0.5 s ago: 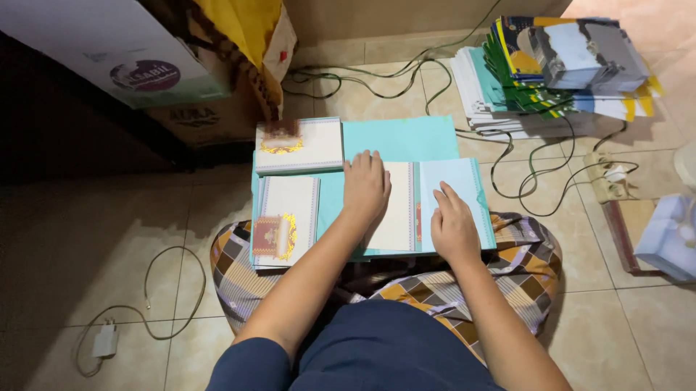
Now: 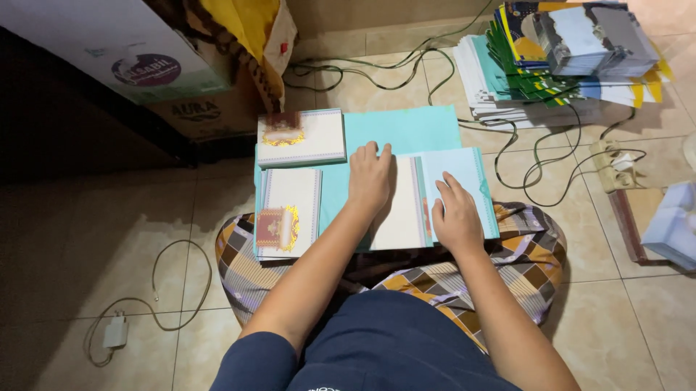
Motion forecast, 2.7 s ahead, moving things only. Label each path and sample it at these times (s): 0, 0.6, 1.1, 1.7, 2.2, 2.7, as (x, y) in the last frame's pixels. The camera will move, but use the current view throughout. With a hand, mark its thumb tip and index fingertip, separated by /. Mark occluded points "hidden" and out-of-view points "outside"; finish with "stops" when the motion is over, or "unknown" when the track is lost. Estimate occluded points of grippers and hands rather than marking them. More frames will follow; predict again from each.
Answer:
cream invitation card with maroon and gold ornament: (399, 203) (398, 222) (355, 217) (366, 213) (365, 210) (303, 209)
left hand: (377, 168)/(386, 147) (362, 175)/(355, 144) (340, 190)/(336, 169) (333, 218)/(343, 204) (333, 217)/(331, 210) (287, 211)/(260, 185)
right hand: (439, 199)/(438, 182) (430, 210)/(421, 199) (380, 227)/(377, 214) (389, 214)/(380, 205) (394, 215)/(382, 211) (378, 212)/(374, 212)

